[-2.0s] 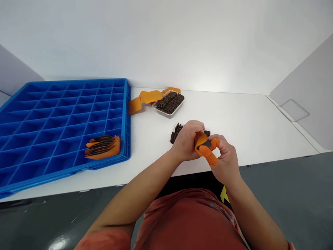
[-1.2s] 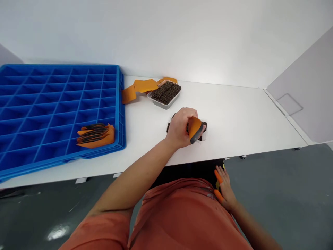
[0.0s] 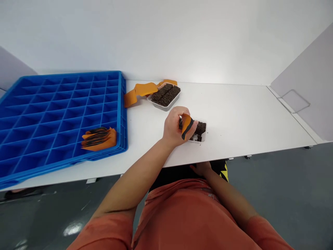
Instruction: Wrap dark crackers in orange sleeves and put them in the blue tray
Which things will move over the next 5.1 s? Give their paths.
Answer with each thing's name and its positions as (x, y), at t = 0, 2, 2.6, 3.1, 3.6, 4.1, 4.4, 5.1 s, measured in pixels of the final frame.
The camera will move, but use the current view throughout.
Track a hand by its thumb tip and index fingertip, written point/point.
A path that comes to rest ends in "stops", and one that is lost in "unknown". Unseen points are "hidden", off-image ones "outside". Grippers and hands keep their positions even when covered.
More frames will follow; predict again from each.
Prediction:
orange sleeve: (187, 125) (189, 127) (192, 129) (201, 135) (204, 136) (200, 136) (193, 130) (172, 113)
left hand: (195, 122)/(188, 117) (199, 125)/(191, 118) (199, 126)/(194, 121) (204, 136)/(204, 127) (210, 141)/(207, 126) (202, 133)/(202, 131) (199, 128)/(194, 127) (187, 114)/(174, 110)

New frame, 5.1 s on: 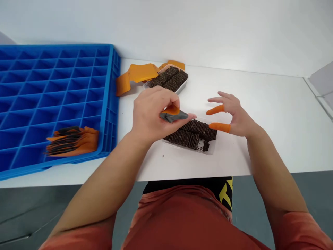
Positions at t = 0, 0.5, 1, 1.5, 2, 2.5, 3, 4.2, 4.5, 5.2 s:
orange sleeve: (173, 113) (162, 103) (172, 108) (176, 111) (181, 112) (188, 120) (192, 127) (196, 129) (194, 122) (197, 129)
dark cracker: hidden hidden hidden hidden (203, 139) (226, 120) (218, 136) (205, 130) (202, 123) (204, 128)
left hand: (196, 117)/(177, 110) (179, 100)/(168, 99) (187, 105)/(175, 105) (188, 108)/(180, 106) (190, 110)/(184, 106) (193, 119)/(188, 117) (191, 125)/(194, 124) (204, 139)/(204, 121) (203, 133)/(199, 115) (199, 133)/(203, 122)
right hand: (209, 125)/(209, 115) (200, 137)/(198, 124) (203, 131)/(206, 126) (200, 140)/(196, 129) (204, 138)/(203, 136) (219, 122)/(218, 116) (210, 135)/(211, 132) (209, 127)/(203, 129) (208, 128)/(202, 125) (212, 123)/(206, 122)

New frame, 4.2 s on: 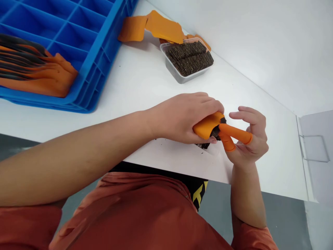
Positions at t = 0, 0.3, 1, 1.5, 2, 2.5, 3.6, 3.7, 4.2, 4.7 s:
orange sleeve: (208, 125) (210, 117) (210, 124) (211, 123) (211, 120) (211, 117) (212, 101) (212, 102) (209, 116) (214, 119)
dark cracker: (219, 129) (219, 120) (219, 127) (218, 129) hidden hidden hidden hidden hidden hidden
left hand: (212, 138)/(221, 120) (216, 132)/(218, 111) (210, 130)/(219, 119) (208, 129)/(220, 119) (215, 130)/(223, 115) (216, 128)/(221, 112) (208, 111)/(220, 92) (209, 111)/(220, 95) (208, 118)/(220, 108) (216, 128)/(221, 115)
right hand: (223, 128)/(218, 127) (223, 128)/(224, 123) (229, 125)/(229, 122) (223, 128)/(221, 126) (222, 129)/(226, 121) (225, 127)/(228, 117) (212, 135)/(213, 131) (212, 136)/(217, 124) (207, 140)/(213, 121) (223, 129)/(267, 106)

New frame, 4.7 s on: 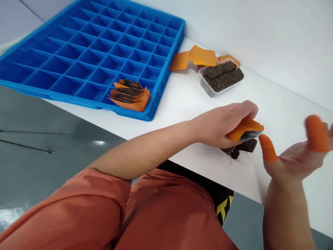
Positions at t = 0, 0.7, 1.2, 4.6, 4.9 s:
orange sleeve: (246, 129) (253, 139) outside hidden hidden
left hand: (248, 138)/(253, 126) (257, 143)/(253, 137) unknown
right hand: (254, 140)/(310, 119) (256, 139)/(264, 138) (249, 146)/(259, 131) (256, 144)/(265, 135) (255, 143)/(264, 136)

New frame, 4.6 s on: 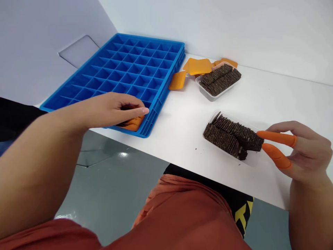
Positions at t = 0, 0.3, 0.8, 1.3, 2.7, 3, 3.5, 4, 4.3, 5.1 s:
orange sleeve: hidden hidden hidden hidden (150, 93) (143, 99) (142, 100) (142, 98) (139, 100) hidden
left hand: (148, 111)/(143, 113) (144, 133)/(143, 112) (152, 121)/(142, 116) (168, 114)/(148, 110) (145, 102)/(149, 102) (130, 97)/(147, 102) (135, 98)/(148, 100) (136, 103)/(145, 101) (132, 100)/(142, 102) (134, 128)/(141, 101)
right hand: (262, 142)/(266, 132) (261, 141)/(265, 134) (259, 141)/(259, 135) (262, 137)/(262, 132) (279, 126)/(283, 118) (278, 126)/(285, 113) (285, 122)/(282, 118) (279, 123)/(274, 123) (279, 125)/(272, 126) (285, 123)/(278, 125)

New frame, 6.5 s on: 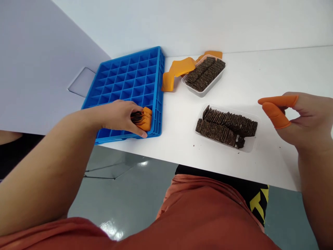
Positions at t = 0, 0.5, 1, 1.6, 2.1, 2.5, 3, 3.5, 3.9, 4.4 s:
orange sleeve: (168, 82) (168, 82) (168, 82) (169, 80) (169, 69) (179, 44) (270, 94) (261, 100) (256, 116) (244, 107)
left hand: (147, 135)/(135, 122) (147, 134)/(141, 120) (147, 133)/(142, 89) (169, 99)/(170, 71) (168, 75)/(161, 75) (169, 46)/(159, 54) (275, 102)/(237, 108) (249, 122)/(250, 80) (254, 123)/(250, 108) (240, 111)/(239, 98)
right hand: (267, 105)/(260, 107) (266, 104)/(260, 103) (268, 102)/(267, 91) (264, 102)/(264, 89) (263, 104)/(259, 93) (261, 106)/(255, 98) (279, 112)/(265, 101) (256, 113)/(266, 113) (276, 127)/(272, 127) (257, 123)/(249, 112)

